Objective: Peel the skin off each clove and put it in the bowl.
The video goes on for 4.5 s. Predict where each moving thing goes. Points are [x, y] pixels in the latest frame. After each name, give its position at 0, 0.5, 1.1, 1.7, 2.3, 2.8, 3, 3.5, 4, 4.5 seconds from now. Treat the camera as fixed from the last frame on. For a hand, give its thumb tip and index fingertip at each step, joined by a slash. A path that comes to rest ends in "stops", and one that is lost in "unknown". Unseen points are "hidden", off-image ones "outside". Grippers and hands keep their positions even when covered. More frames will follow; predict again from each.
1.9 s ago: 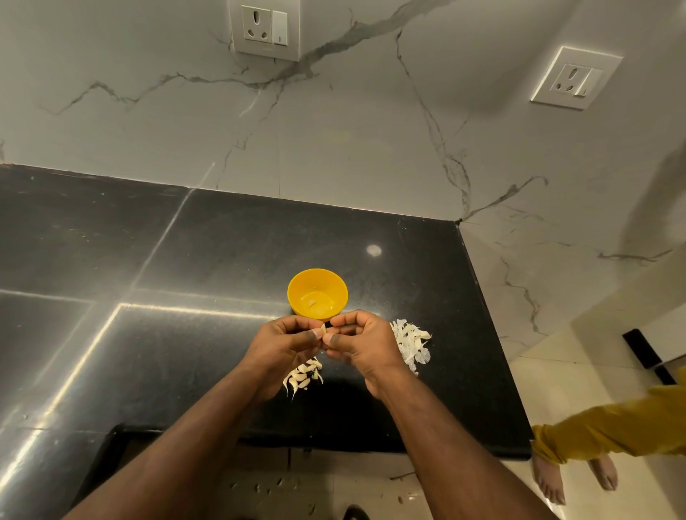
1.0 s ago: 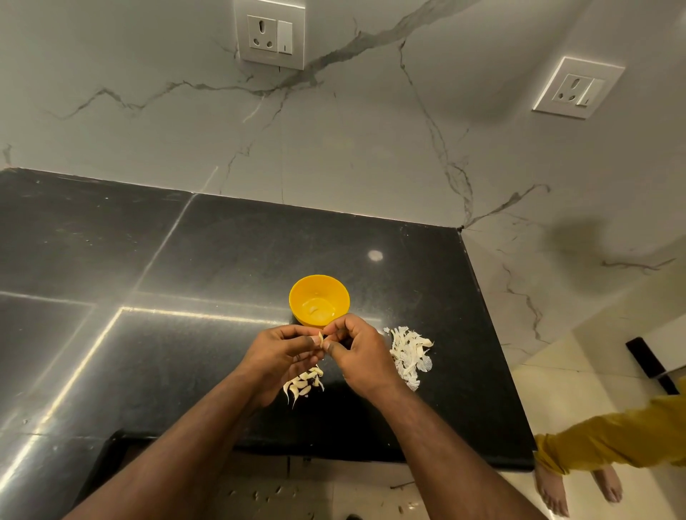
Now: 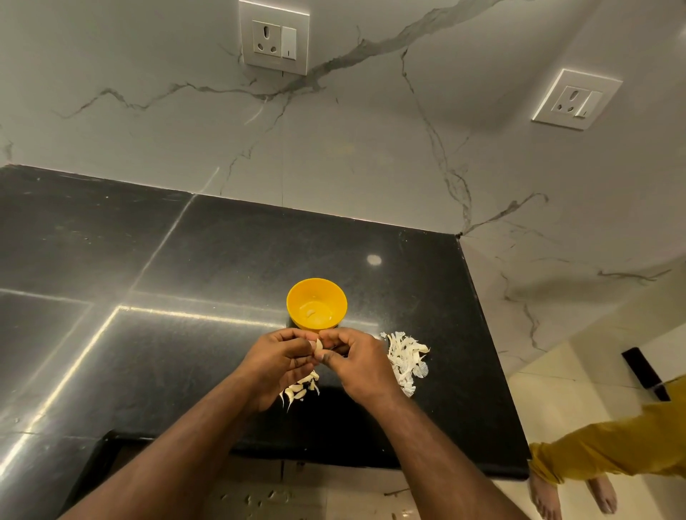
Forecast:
right hand: [317, 353]/[315, 336] [322, 350]/[316, 337] [318, 355]/[318, 336] [326, 346]/[323, 345] [328, 346]/[321, 341] [341, 338]/[334, 339] [345, 342]/[340, 344] [322, 346]/[324, 338] [329, 346]/[327, 333] [323, 343]/[331, 339]

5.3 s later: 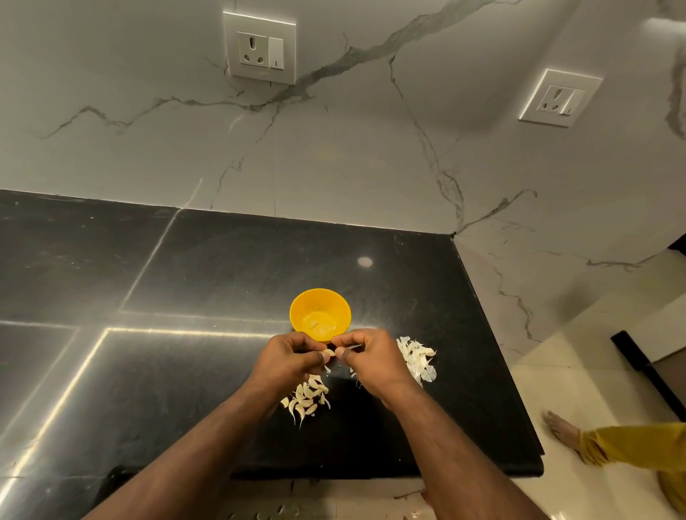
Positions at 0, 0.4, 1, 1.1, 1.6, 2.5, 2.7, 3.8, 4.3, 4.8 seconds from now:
small pale garlic clove: [328, 354] [337, 336] hidden hidden hidden [319, 319] stops
small cream garlic clove: hidden hidden hidden hidden hidden hidden hidden [311, 397] [307, 382] [315, 372]
left hand: [324, 357]/[324, 355] [317, 338]/[316, 345] [322, 329]/[318, 320] [325, 336]/[320, 328] [326, 336]/[319, 335] [310, 367]/[310, 360] [315, 372]/[316, 363] [298, 398]/[301, 372] [305, 383]/[306, 379] [311, 360]/[314, 373]
right hand: [335, 350]/[330, 342] [339, 334]/[340, 347] [345, 351]/[336, 329] [343, 349]/[337, 330] [330, 346]/[326, 339] [351, 370]/[343, 366] [344, 380]/[336, 371] [315, 403]/[315, 398] [312, 390]/[312, 394] [314, 374]/[315, 372]

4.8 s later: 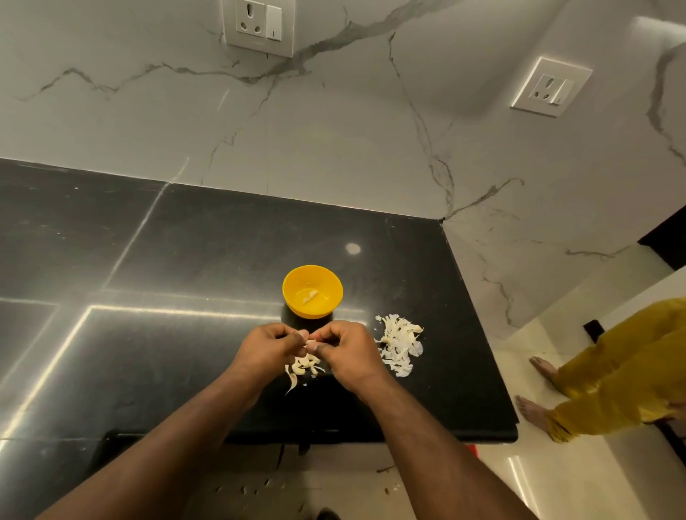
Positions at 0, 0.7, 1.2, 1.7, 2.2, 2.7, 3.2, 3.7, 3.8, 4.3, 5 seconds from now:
small cream garlic clove: [308, 343] [320, 336] [322, 334] [319, 330] [317, 329] [317, 328] [320, 334] [313, 336] [313, 337] [308, 331] [314, 334]
left hand: [304, 332]/[306, 344] [315, 329]/[315, 332] [319, 335]/[322, 332] [314, 331]/[316, 328] [312, 331]/[314, 330] [313, 330]/[315, 328] [314, 336]/[319, 333] [307, 338]/[313, 335] [305, 339]/[313, 337] [302, 331]/[307, 327] [310, 329]/[310, 329]
right hand: [306, 346]/[307, 343] [325, 335]/[319, 333] [328, 333]/[321, 337] [321, 332]/[317, 336] [313, 328]/[317, 337] [313, 331]/[316, 337] [322, 336]/[319, 342] [320, 336]/[313, 341] [318, 339]/[312, 344] [323, 351]/[321, 359] [311, 337]/[310, 327]

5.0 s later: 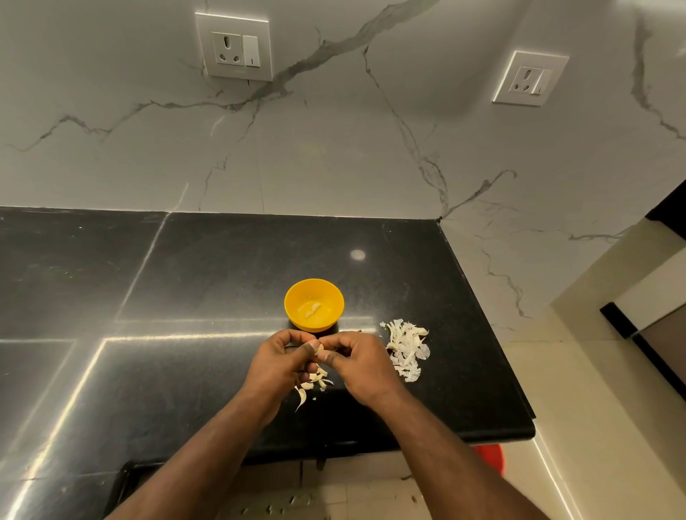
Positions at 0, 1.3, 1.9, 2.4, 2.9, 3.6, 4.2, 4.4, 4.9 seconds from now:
right hand: [315, 351]/[314, 341] [323, 344]/[318, 336] [328, 344]/[320, 336] [318, 344]/[322, 336] [325, 344]/[327, 336] [319, 349]/[313, 337] [314, 345]/[310, 333] stops

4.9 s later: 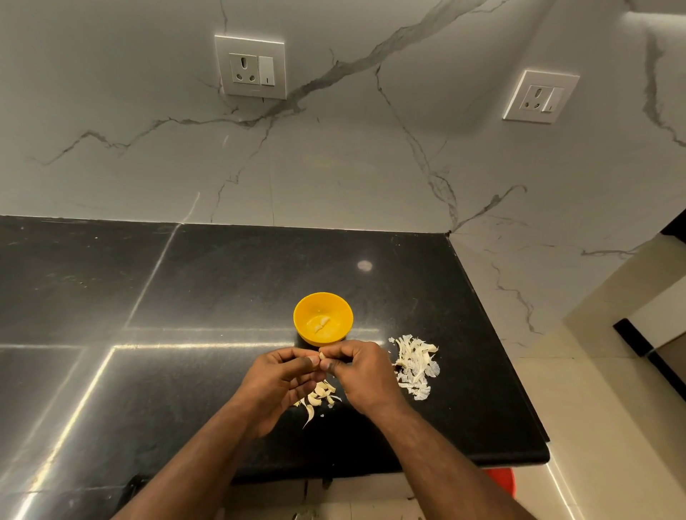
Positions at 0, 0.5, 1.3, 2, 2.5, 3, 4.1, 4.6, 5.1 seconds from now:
right hand: [322, 361]/[319, 348] [320, 360]/[319, 353] [322, 350]/[318, 356] [322, 358]/[324, 352] [328, 361]/[324, 348] [369, 359]/[353, 351] [316, 367]/[311, 352] [320, 362]/[316, 355] [325, 361]/[325, 350]

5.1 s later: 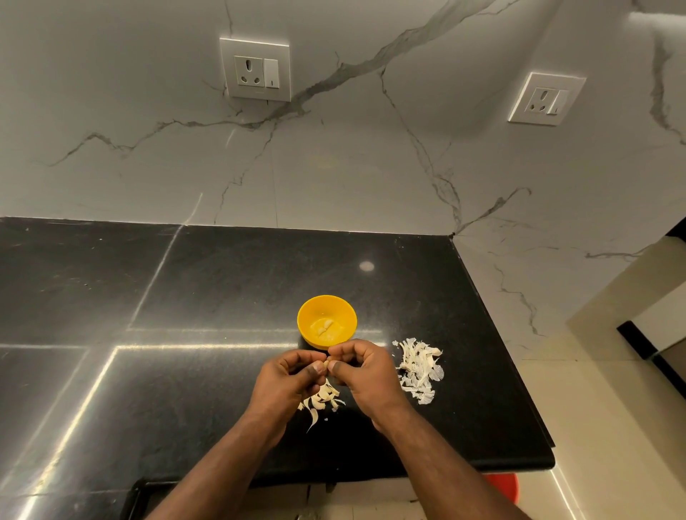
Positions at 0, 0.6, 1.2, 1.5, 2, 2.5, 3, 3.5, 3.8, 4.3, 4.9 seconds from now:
small cream garlic clove: [326, 365] [319, 366] [329, 372] [343, 348] [330, 337] [319, 327] stops
curved garlic clove with long tip: [314, 416] [314, 416] [314, 416] [314, 416] [314, 416] [314, 416] [314, 416] [314, 416] [314, 416] [314, 411] [314, 390]
left hand: [320, 366]/[325, 359] [317, 366]/[323, 360] [325, 371]/[316, 371] [312, 359]/[310, 365] [299, 377]/[302, 370] [298, 376]/[302, 369] [296, 379]/[301, 372] [294, 378]/[301, 371] [287, 376]/[296, 369] [288, 376]/[296, 368] [308, 383]/[306, 387]
right hand: [330, 364]/[329, 354] [368, 361]/[358, 360] [332, 371]/[327, 364] [340, 352]/[338, 340] [354, 359]/[344, 351] [364, 385]/[356, 367] [370, 395]/[365, 378] [352, 388]/[345, 376] [326, 386]/[325, 375] [307, 413]/[316, 410] [318, 389]/[319, 387]

